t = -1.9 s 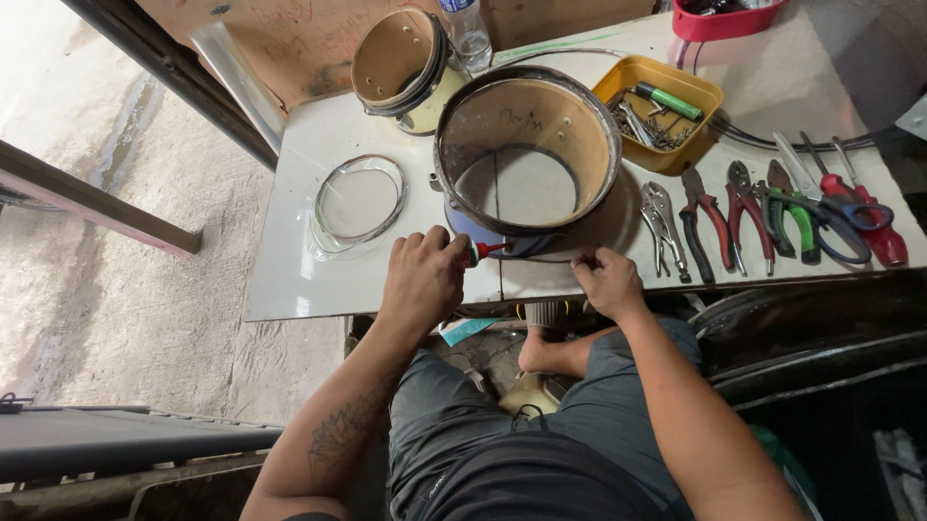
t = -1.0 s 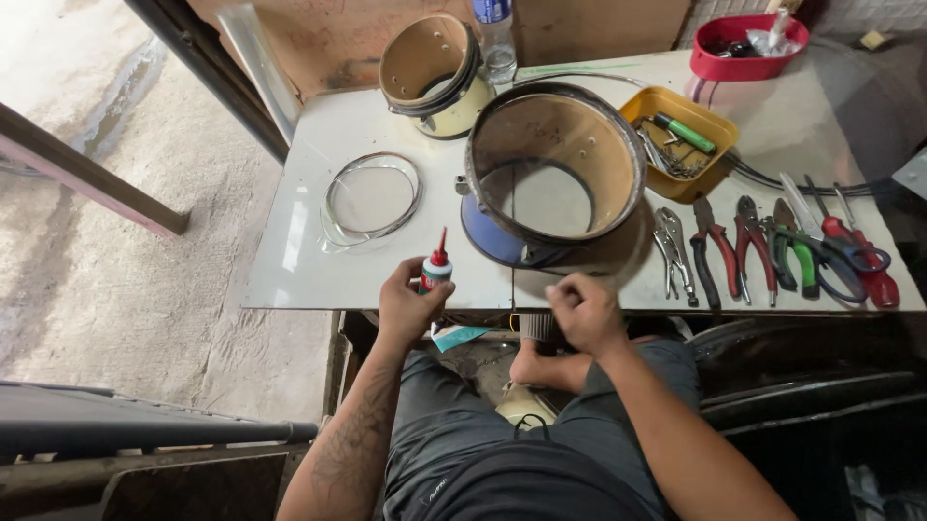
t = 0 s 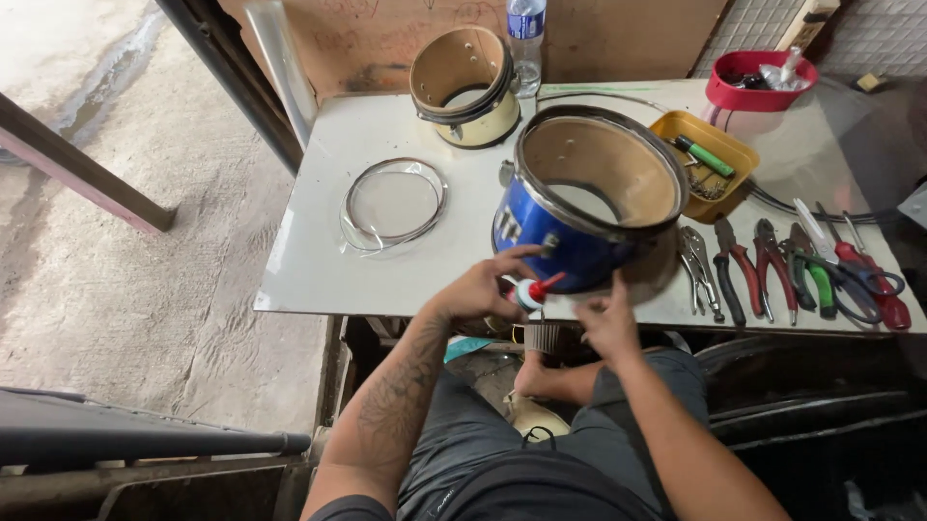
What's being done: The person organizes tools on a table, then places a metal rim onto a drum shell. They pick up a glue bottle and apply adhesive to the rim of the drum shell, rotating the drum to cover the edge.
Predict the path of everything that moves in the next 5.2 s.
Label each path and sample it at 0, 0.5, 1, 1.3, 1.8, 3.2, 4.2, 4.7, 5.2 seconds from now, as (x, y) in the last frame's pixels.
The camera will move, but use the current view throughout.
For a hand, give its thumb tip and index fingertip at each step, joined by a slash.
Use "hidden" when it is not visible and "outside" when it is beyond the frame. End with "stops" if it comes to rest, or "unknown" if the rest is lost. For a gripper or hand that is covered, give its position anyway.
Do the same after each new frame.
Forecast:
glue bottle with red nozzle: (523, 295) (557, 300) (529, 258) (543, 255) (638, 307) (659, 259) (659, 255) (655, 249) (663, 265)
left hand: (524, 319)/(537, 282) (564, 325)/(563, 284) (526, 284)/(532, 242) (539, 276)/(539, 241) (639, 337)/(622, 300) (526, 314)/(511, 292) (521, 303)/(505, 284) (518, 302)/(504, 284) (538, 305)/(533, 279)
right hand: (574, 308)/(615, 274) (603, 285)/(615, 292) (593, 286)/(610, 307) (595, 286)/(601, 295) (630, 333)/(639, 280) (661, 279)/(649, 237) (663, 276)/(650, 238) (676, 248)/(644, 225) (642, 294)/(659, 237)

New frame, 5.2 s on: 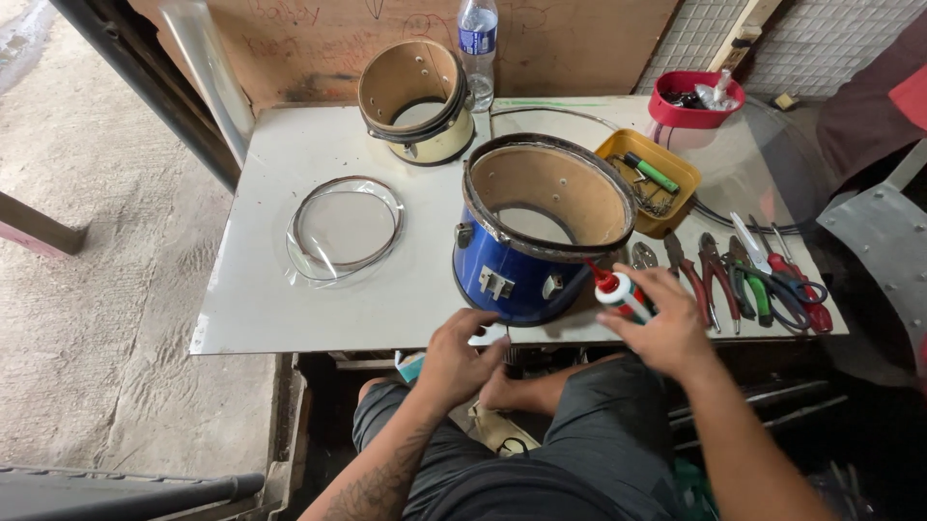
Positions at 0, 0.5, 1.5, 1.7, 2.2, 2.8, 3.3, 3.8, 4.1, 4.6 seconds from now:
glue bottle with red nozzle: (623, 295) (450, 289) (406, 221) (407, 220) (408, 216) (410, 213) (415, 209) (392, 239) (479, 320) (636, 365)
left hand: (504, 341)/(497, 313) (475, 312)/(455, 270) (397, 232)/(412, 206) (397, 231)/(412, 206) (397, 221)/(414, 203) (400, 217)/(416, 202) (407, 210)/(423, 195) (403, 258)/(387, 222) (491, 344)/(481, 309) (623, 389)/(616, 336)
right hand: (604, 324)/(617, 268) (483, 309)/(480, 282) (482, 328)/(486, 270) (482, 327)/(486, 271) (482, 327)/(485, 271) (483, 327)/(485, 271) (483, 329)/(486, 271) (486, 340)/(486, 282) (503, 365)/(513, 323) (609, 377)/(643, 350)

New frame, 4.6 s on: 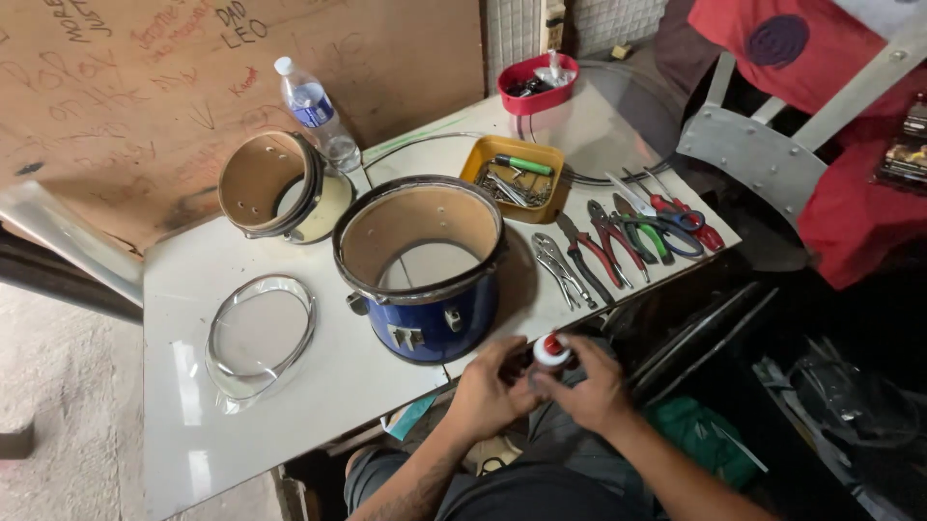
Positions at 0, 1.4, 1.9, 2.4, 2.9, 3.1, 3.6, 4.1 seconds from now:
blue drum shell with metal rim: (422, 265) (351, 268) (343, 267) stops
glue bottle with red nozzle: (550, 357) (538, 317) (609, 187) (703, 170) stops
left hand: (541, 388)/(523, 338) (414, 392)/(402, 389) (417, 405)/(404, 402) (429, 402)/(419, 396) (442, 402)/(428, 389) (456, 390)/(446, 369) (563, 320)/(556, 265) (485, 269)/(519, 258)
right hand: (538, 376)/(557, 338) (522, 340)/(545, 307) (588, 204)/(611, 185) (683, 179)/(711, 166) (681, 191)/(711, 171) (686, 216)/(701, 205) (579, 245)/(504, 246) (509, 346)/(489, 287)

